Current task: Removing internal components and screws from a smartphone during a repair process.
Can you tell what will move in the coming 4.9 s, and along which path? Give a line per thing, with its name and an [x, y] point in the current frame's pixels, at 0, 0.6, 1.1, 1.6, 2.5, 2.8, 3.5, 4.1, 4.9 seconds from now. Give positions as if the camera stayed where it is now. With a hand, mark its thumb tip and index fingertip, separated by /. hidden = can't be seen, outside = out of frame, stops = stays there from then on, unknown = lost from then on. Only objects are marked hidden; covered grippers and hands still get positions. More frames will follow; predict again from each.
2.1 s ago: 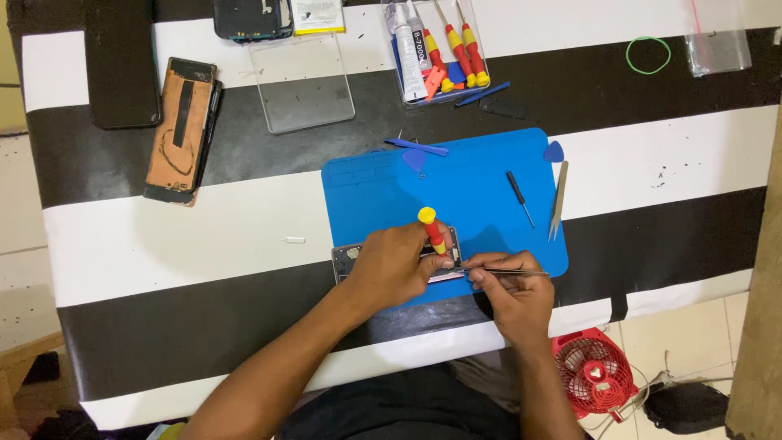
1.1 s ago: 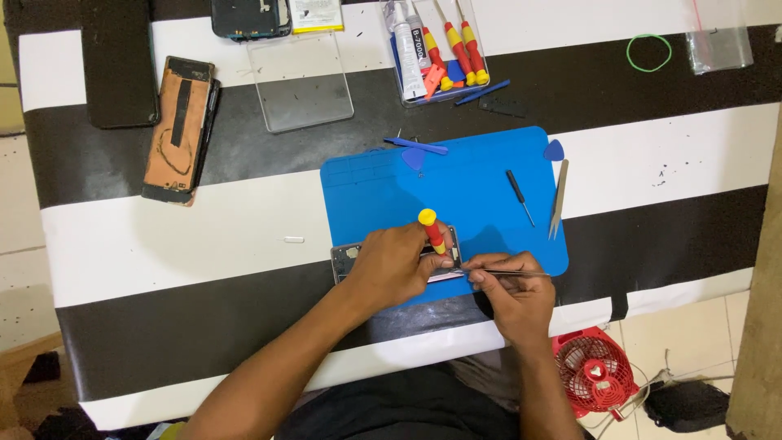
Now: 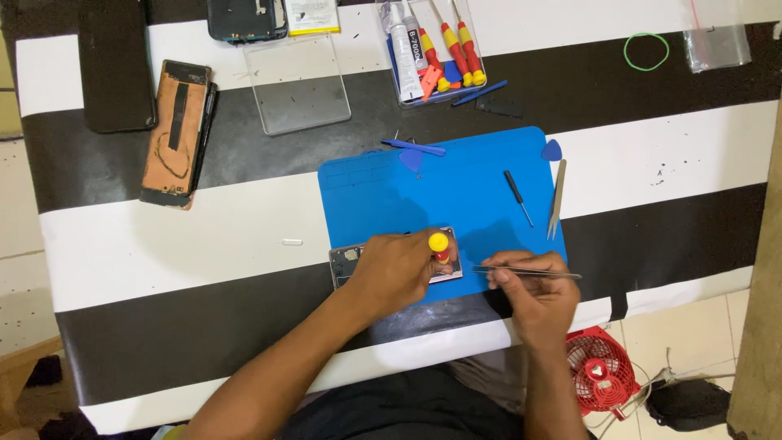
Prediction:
red and yellow screwdriver: [441, 252] [448, 258] [449, 252] [451, 255] [478, 264] [475, 260] [462, 237] [468, 238] [462, 251]
dark metal tweezers: [528, 271] [591, 248] [560, 206] stops
silver tweezers: [557, 199] [557, 199] [597, 212] [511, 190] [483, 199] stops
left hand: [446, 264]/[444, 249] [443, 265]/[449, 245] [446, 263]/[450, 239] [444, 262]/[450, 242] [444, 273]/[443, 222] [432, 295]/[441, 226] [415, 278]/[434, 204] [414, 279]/[422, 213] [407, 282]/[397, 219]
right hand: [499, 270]/[517, 267] [555, 240]/[592, 228] [576, 212]/[603, 195] [501, 208]/[512, 194] [473, 271]/[486, 259] [472, 266]/[480, 249] [457, 257]/[479, 218] [472, 242]/[490, 221] [462, 258]/[479, 244]

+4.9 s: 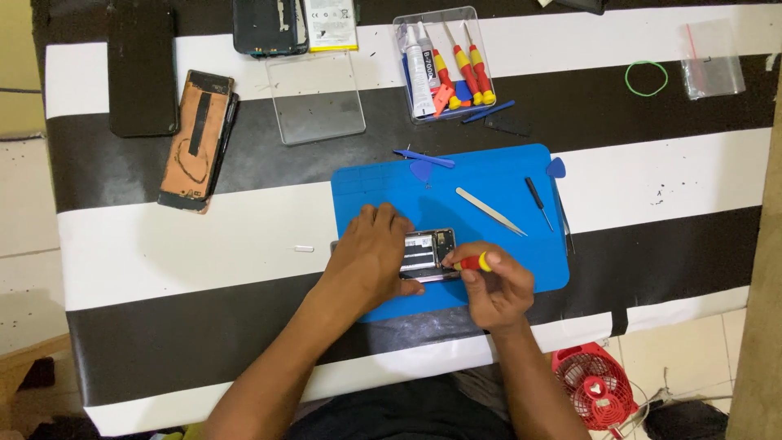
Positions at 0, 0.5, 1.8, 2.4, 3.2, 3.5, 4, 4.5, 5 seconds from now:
opened smartphone: [396, 259] [393, 282] [397, 301] [399, 303] [392, 296] [392, 274] stops
red and yellow screwdriver: [469, 263] [466, 285] [484, 316] [485, 313] [476, 284] [475, 276] [469, 276] [487, 257] [489, 258]
left hand: [414, 292]/[405, 230] [386, 253]/[394, 247] [411, 265]/[411, 277] [413, 271]/[424, 258] [419, 283]/[418, 253] [423, 251]/[432, 242] [415, 249]/[427, 240] [414, 247]/[423, 244] [427, 275]/[424, 239]
right hand: [469, 269]/[487, 257] [463, 290]/[475, 288] [477, 319]/[502, 328] [479, 318]/[506, 324] [474, 293]/[499, 277] [461, 286]/[493, 267] [462, 283]/[487, 271] [473, 265]/[514, 244] [471, 265]/[515, 243]

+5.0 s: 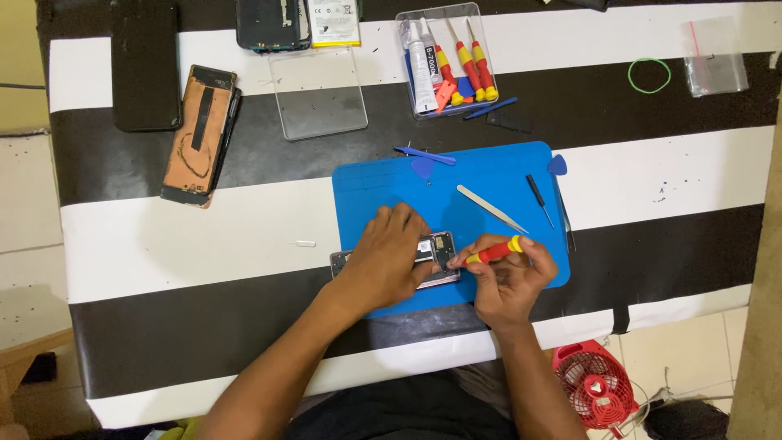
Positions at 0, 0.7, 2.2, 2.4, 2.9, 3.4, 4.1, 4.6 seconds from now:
red and yellow screwdriver: [491, 253] [475, 267] [473, 266] [476, 268] [475, 267] [477, 259] [483, 263] [461, 269]
right hand: [473, 260]/[518, 237] [470, 275]/[502, 257] [471, 277]/[496, 262] [460, 277]/[503, 266] [472, 275]/[498, 265] [476, 270]/[499, 253] [470, 277]/[516, 259] [457, 277]/[476, 269]

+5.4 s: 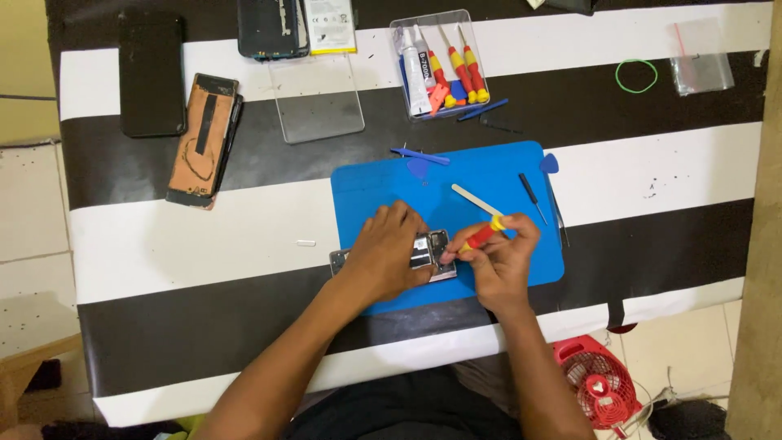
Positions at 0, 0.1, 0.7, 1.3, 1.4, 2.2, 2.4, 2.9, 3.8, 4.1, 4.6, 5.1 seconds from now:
opened smartphone: [393, 263] [392, 264] [393, 264] [391, 267] [391, 264] [379, 250] [380, 251] [378, 243] [378, 212] [382, 213] [379, 212] [404, 243]
red and yellow screwdriver: [477, 238] [477, 253] [461, 268] [499, 249] [504, 246] [501, 244] [503, 242] [502, 242] [490, 252] [433, 279] [448, 276] [515, 141]
left hand: [429, 278]/[420, 238] [428, 278]/[421, 239] [428, 276]/[421, 236] [413, 304]/[423, 236] [410, 297]/[423, 236] [404, 249]/[405, 204] [397, 228]/[398, 202] [395, 251]/[408, 208] [365, 180]/[408, 191] [367, 191]/[408, 181] [381, 195]/[397, 169] [401, 276]/[437, 215]
right hand: [465, 251]/[495, 226] [463, 260]/[498, 240] [460, 270]/[473, 266] [490, 253]/[544, 228] [495, 250]/[547, 224] [492, 247]/[548, 218] [490, 247]/[547, 215] [494, 245]/[543, 213] [477, 256]/[519, 214] [397, 281]/[410, 269] [424, 272]/[431, 267] [505, 145]/[503, 130]

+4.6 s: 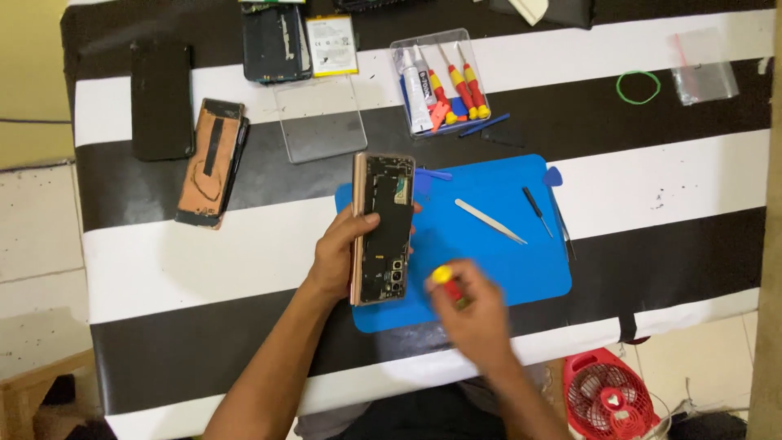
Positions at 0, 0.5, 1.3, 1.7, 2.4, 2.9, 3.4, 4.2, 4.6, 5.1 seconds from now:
opened smartphone: [382, 229] [409, 258] stops
red and yellow screwdriver: [453, 290] [518, 153] [541, 236] [478, 166] [468, 159] [467, 159] [476, 172] [353, 190] [337, 185] [340, 181]
left hand: [384, 212]/[400, 184] [407, 290]/[441, 229] [415, 293]/[427, 228] [419, 293]/[430, 227] [419, 239]/[418, 216] [419, 238]/[418, 216] [411, 231]/[415, 216] [373, 208]/[371, 197] [362, 200]/[351, 187] [362, 192]/[356, 180]
right hand: [429, 286]/[436, 282] [508, 157]/[506, 142] [533, 244]/[578, 202] [469, 173]/[508, 127] [460, 163]/[495, 127] [461, 164]/[494, 127] [468, 183]/[497, 145] [424, 219]/[418, 198] [379, 283]/[371, 263] [389, 281]/[385, 265]

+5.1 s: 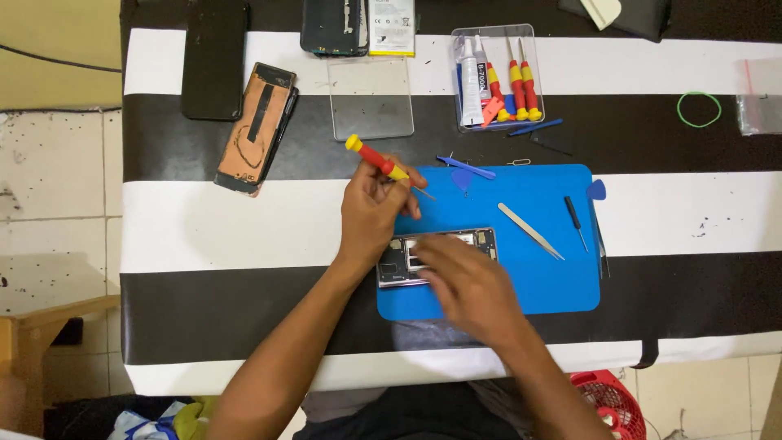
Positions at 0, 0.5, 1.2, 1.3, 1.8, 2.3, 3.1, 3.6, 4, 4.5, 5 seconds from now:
red and yellow screwdriver: [385, 165] [428, 208] [401, 203] [403, 203] [409, 203] [412, 203] [414, 204] [415, 204] [415, 204] [417, 204] [442, 226]
silver tweezers: [530, 231] [525, 224] [520, 171] [515, 167] [526, 159] [517, 165] [520, 168] [514, 174] [516, 174] [533, 174] [548, 241]
left hand: [406, 179]/[401, 166] [446, 221]/[445, 211] [430, 203]/[420, 204] [431, 206]/[422, 205] [435, 207]/[428, 205] [436, 206]/[432, 204] [439, 208]/[433, 206] [440, 207]/[434, 208] [441, 206]/[434, 207] [444, 209]/[436, 208] [469, 244]/[467, 236]
right hand: [420, 273]/[416, 256] [528, 247]/[537, 228] [493, 195]/[509, 194] [490, 191]/[511, 181] [503, 174]/[505, 169] [497, 177]/[500, 169] [496, 178]/[501, 176] [491, 181]/[493, 182] [492, 181]/[495, 182] [505, 182]/[512, 179] [530, 241]/[534, 237]

